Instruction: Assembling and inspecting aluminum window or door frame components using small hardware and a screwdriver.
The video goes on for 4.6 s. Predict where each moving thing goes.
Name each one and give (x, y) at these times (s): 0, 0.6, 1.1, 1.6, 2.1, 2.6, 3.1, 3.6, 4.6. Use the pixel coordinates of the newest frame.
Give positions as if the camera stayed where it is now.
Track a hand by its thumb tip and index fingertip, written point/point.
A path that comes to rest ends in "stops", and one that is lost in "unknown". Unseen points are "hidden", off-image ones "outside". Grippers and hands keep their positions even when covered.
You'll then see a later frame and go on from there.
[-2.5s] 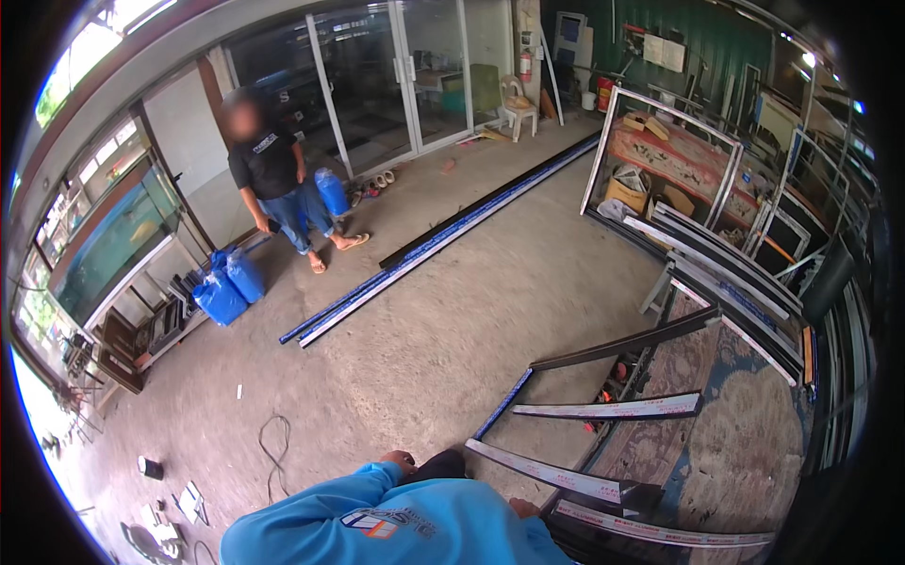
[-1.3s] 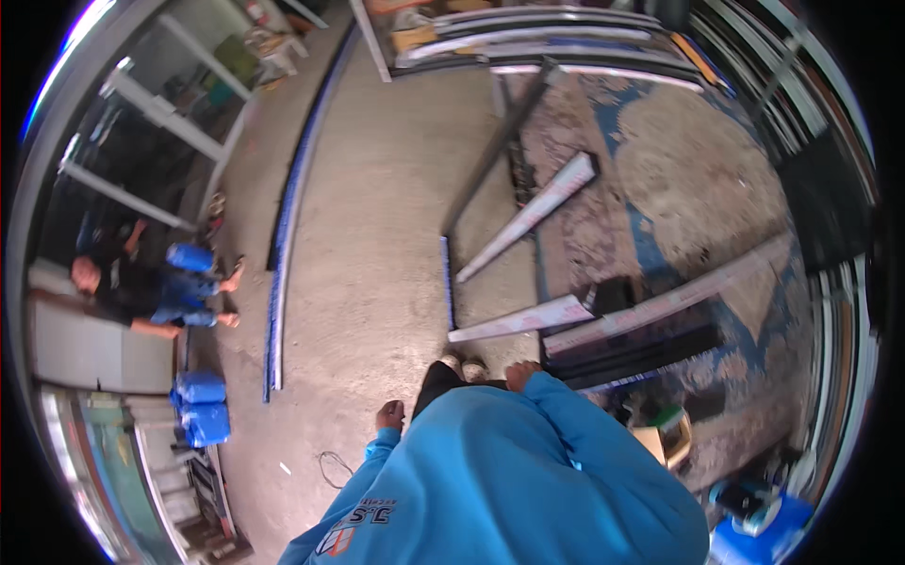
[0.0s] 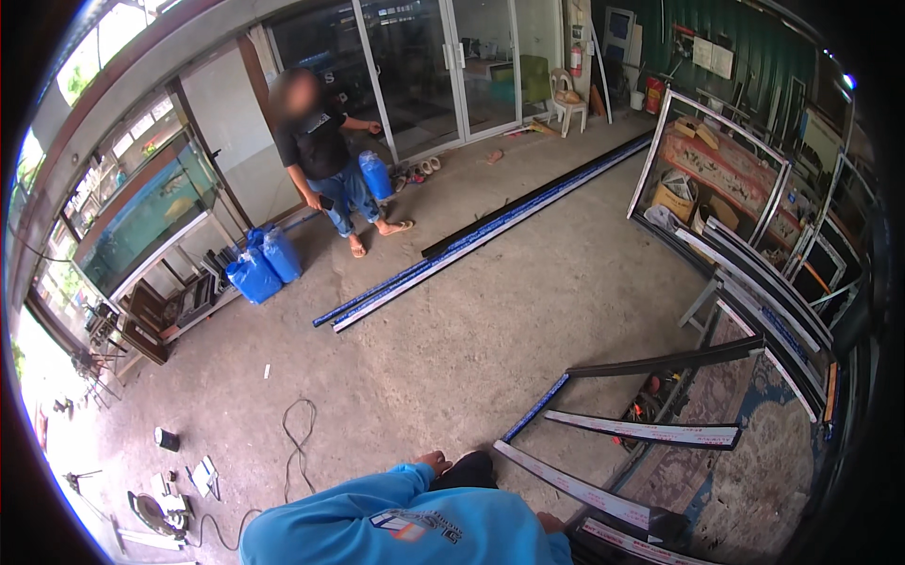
left hand: (453, 462)/(443, 461) (443, 444)/(431, 447) (427, 457)/(413, 454) (420, 458)/(407, 455) (422, 446)/(411, 444) (408, 441)/(400, 431) (411, 428)/(406, 421) (430, 427)/(428, 417) (408, 426)/(405, 421)
right hand: (529, 520)/(536, 521) (535, 519)/(542, 520) (535, 515)/(543, 517) (535, 517)/(544, 520) (538, 517)/(546, 517) (539, 501)/(537, 504) (489, 505)/(493, 510) (489, 514)/(494, 519) (466, 531)/(468, 535)

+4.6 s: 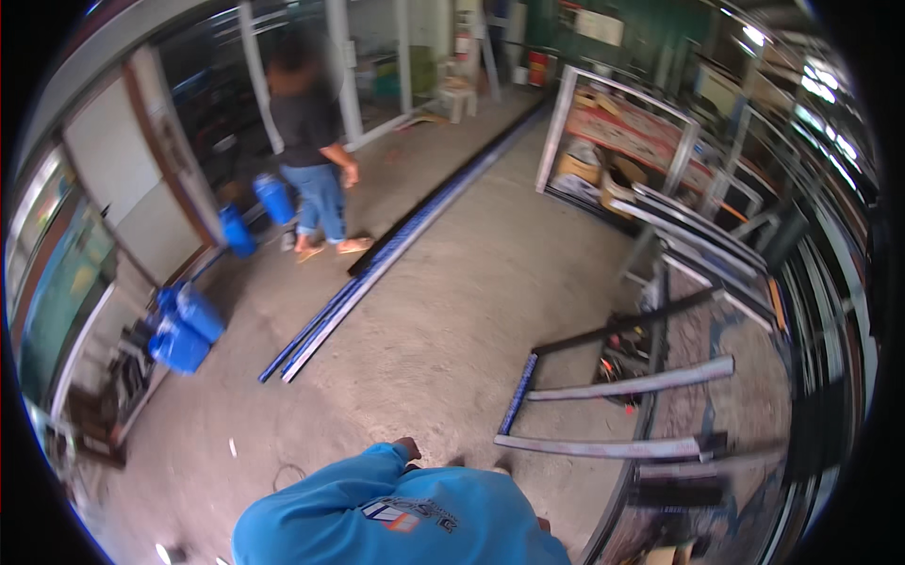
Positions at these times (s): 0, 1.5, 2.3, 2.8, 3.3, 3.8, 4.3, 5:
small black plastic guide block: hidden (658, 427) (740, 453) (748, 504) (754, 541) (738, 546) (739, 541) (743, 527)
left hand: (424, 458)/(415, 454) (652, 436)/(661, 421) (742, 441)/(743, 454) (757, 494)/(752, 509) (765, 530)/(755, 545) (751, 533)/(746, 545) (749, 529)/(748, 537) (752, 513)/(749, 525)
right hand: (517, 523)/(519, 526) (568, 533)/(570, 530) (557, 555)/outside (560, 543)/(565, 564) (561, 547)/(565, 556) (560, 547)/(565, 556) (560, 546)/(568, 561) (559, 547)/(570, 562)

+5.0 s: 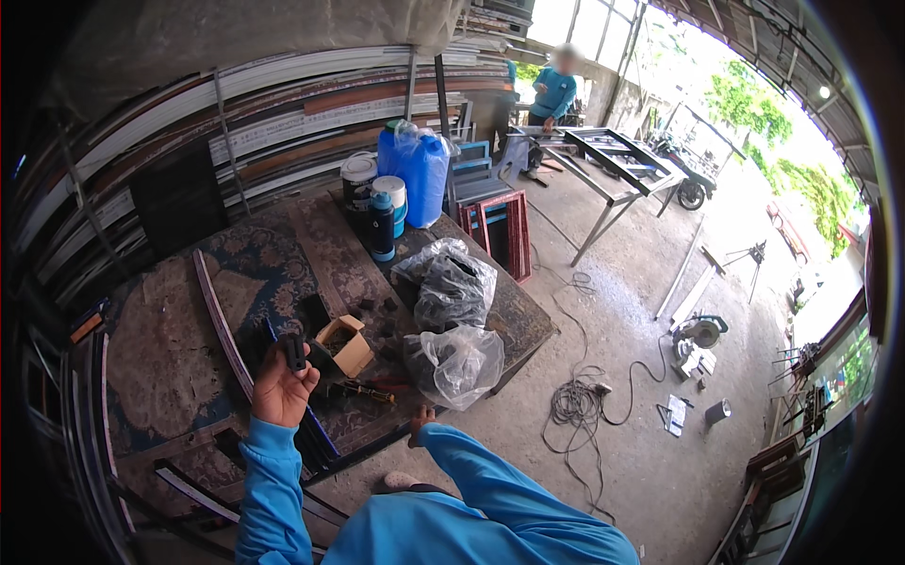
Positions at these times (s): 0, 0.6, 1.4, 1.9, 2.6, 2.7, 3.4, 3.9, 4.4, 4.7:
small black plastic guide block: (293, 352) (290, 357) (276, 366) (264, 383) (282, 440) (288, 447) (311, 486) (316, 465) (340, 437) (345, 429)
left hand: (274, 353)/(287, 342) (270, 357)/(288, 348) (260, 371)/(263, 354) (248, 391)/(247, 365) (268, 442)/(269, 422) (273, 447)/(278, 429) (293, 474)/(309, 472) (300, 455)/(311, 452) (327, 428)/(332, 422) (334, 418)/(339, 409)
right hand: (415, 444)/(414, 415) (410, 444)/(416, 412) (413, 446)/(415, 417) (415, 448)/(418, 418) (418, 446)/(421, 413) (419, 446)/(421, 412) (425, 442)/(425, 408) (353, 417)/(357, 406) (349, 417)/(349, 419) (359, 416)/(351, 415)

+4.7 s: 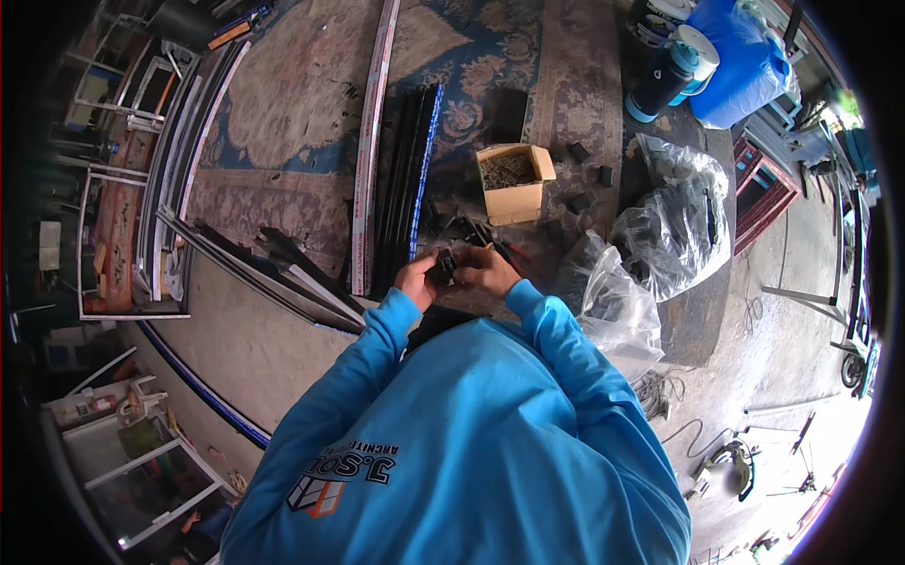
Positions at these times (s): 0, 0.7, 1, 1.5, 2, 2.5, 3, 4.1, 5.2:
small black plastic guide block: (436, 274) (432, 292) (419, 288) (431, 280) (421, 264) (426, 256) (419, 259) stops
small black plastic guide block: (448, 261) (453, 289) (434, 285) (435, 274) (436, 264) (437, 253) (430, 256) stops
small black plastic guide block: hidden hidden (459, 230) (459, 230) (462, 230) (451, 247) (446, 251) stops
left hand: (433, 255)/(449, 247) (419, 269)/(441, 272) (406, 263)/(423, 262) (439, 260)/(444, 261) (426, 245)/(431, 243) (432, 236)/(439, 229) (422, 235)/(439, 232) (399, 220)/(434, 234) (415, 227)/(437, 238)
right hand: (460, 276)/(456, 263) (470, 303)/(465, 283) (448, 296)/(444, 287) (457, 255)/(468, 245) (482, 239)/(471, 235) (466, 247)/(457, 242) (458, 253)/(450, 247) (457, 267)/(446, 245) (452, 277)/(444, 253)

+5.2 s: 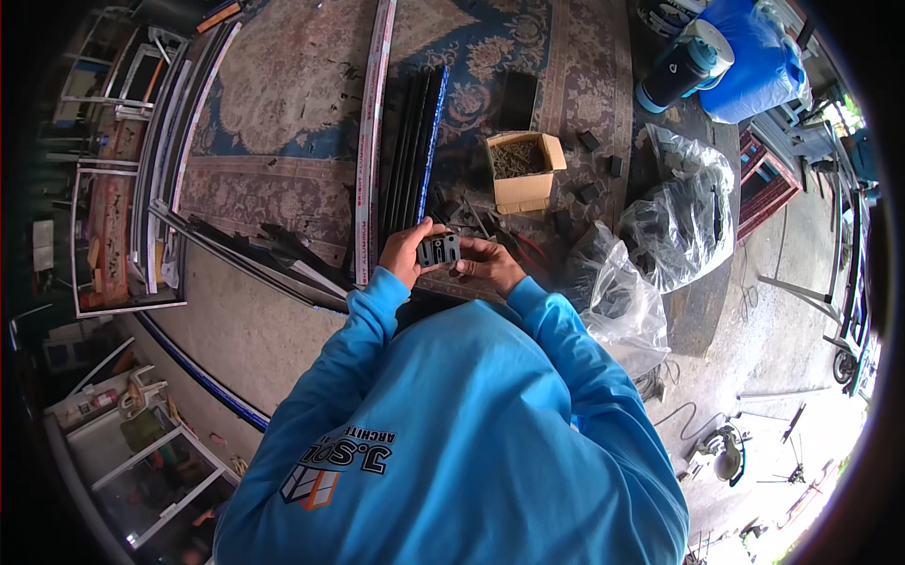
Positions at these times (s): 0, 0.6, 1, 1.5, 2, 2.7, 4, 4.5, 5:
small black plastic guide block: (426, 251) (433, 254) (416, 245) (406, 246) (418, 257) (431, 255) (418, 265) (410, 266) (404, 271)
small black plastic guide block: (438, 250) (444, 250) (429, 239) (417, 238) (434, 249) (445, 250) hidden hidden hidden
small black plastic guide block: (451, 247) (457, 243) (469, 237) (465, 240) (457, 244) (461, 249) (465, 266) stops
left hand: (423, 218)/(445, 229) (438, 231)/(449, 227) (414, 226)/(427, 221) (401, 223)/(419, 219) (415, 233)/(425, 224) (433, 232)/(444, 230) (418, 248)/(422, 245) (411, 247)/(415, 244) (402, 250)/(406, 246)
right hand: (459, 268)/(450, 242) (457, 258)/(453, 241) (471, 248)/(467, 237) (467, 253)/(464, 242) (454, 263)/(449, 243) (454, 273)/(461, 232) (471, 279)/(471, 250) (481, 261)/(478, 244) (451, 215)/(447, 205)

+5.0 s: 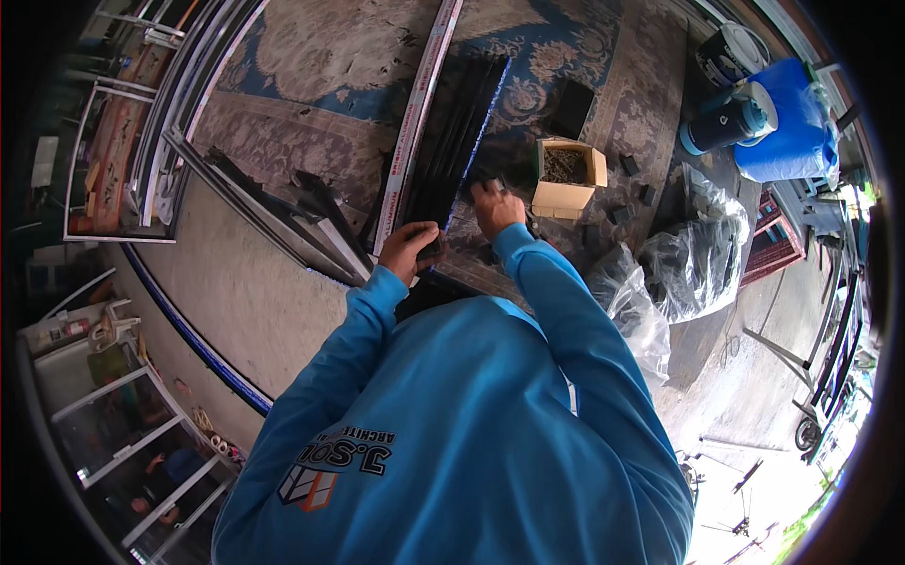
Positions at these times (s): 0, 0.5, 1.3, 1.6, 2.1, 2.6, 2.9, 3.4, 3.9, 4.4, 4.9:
small black plastic guide block: (428, 251) (439, 250) (457, 241) (446, 236) (435, 232) (425, 229) (442, 225) (443, 217) (444, 232) (453, 233) (438, 243)
small black plastic guide block: (492, 185) (485, 205) (497, 229) (476, 233) hidden hidden hidden hidden hidden hidden hidden
small black plastic guide block: hidden hidden hidden hidden hidden (482, 204) (479, 229) (515, 226) (472, 241) (468, 223) (451, 231)
left hand: (432, 229)/(435, 226) (441, 230)/(444, 228) (464, 224)/(469, 220) (445, 205)/(460, 218) (455, 235)/(455, 223) (441, 229)/(443, 218) (465, 230)/(466, 215) (458, 222)/(462, 206) (458, 236)/(461, 220) (443, 205)/(461, 200) (434, 222)/(448, 209)
right hand: (482, 204)/(480, 193) (490, 214)/(487, 198) (503, 231)/(492, 222) (490, 229)/(482, 225) (477, 233)/(477, 222) (492, 212)/(487, 188) (492, 233)/(479, 216) (533, 215)/(504, 206) (485, 221)/(470, 222) (448, 256)/(486, 201) (443, 251)/(462, 200)

